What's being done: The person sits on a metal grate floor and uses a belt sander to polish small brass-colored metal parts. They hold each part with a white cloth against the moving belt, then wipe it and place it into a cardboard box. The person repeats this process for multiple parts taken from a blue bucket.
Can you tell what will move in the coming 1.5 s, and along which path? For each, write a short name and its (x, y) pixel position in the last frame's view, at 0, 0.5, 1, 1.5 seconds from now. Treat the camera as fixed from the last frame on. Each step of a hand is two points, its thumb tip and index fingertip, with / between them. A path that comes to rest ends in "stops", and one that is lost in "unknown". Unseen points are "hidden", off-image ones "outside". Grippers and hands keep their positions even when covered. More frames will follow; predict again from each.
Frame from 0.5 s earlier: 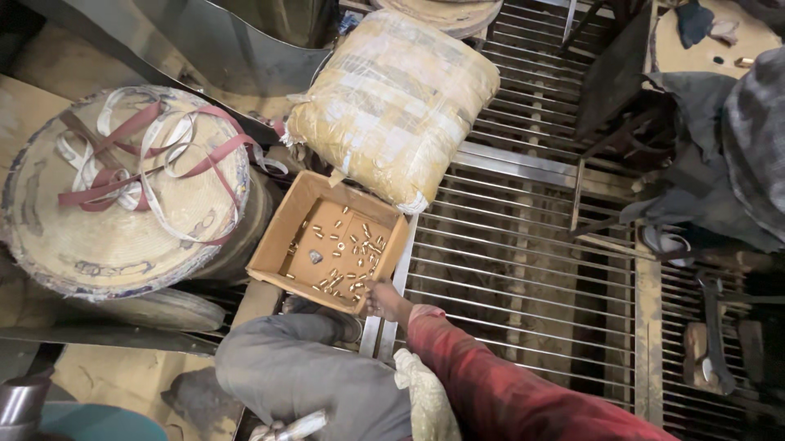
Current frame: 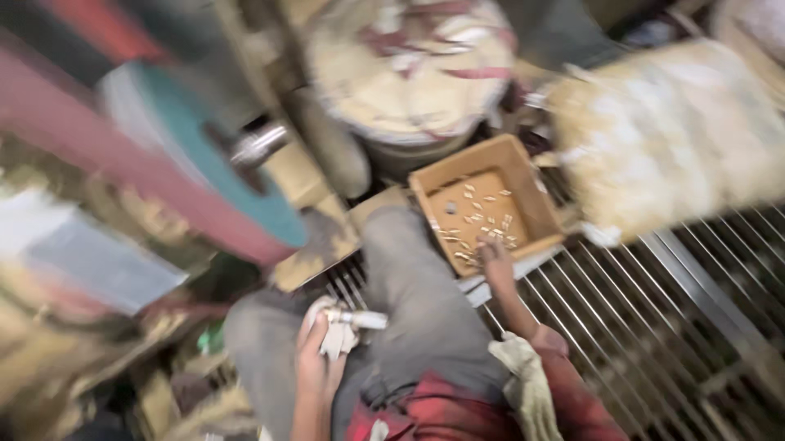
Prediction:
white cloth with metal holder rod: (341, 326) outside outside outside
left hand: (318, 318)/(330, 302) outside outside outside
right hand: (479, 237)/(474, 234) (429, 234)/(423, 230) (418, 235)/(413, 230) (411, 237)/(407, 234)

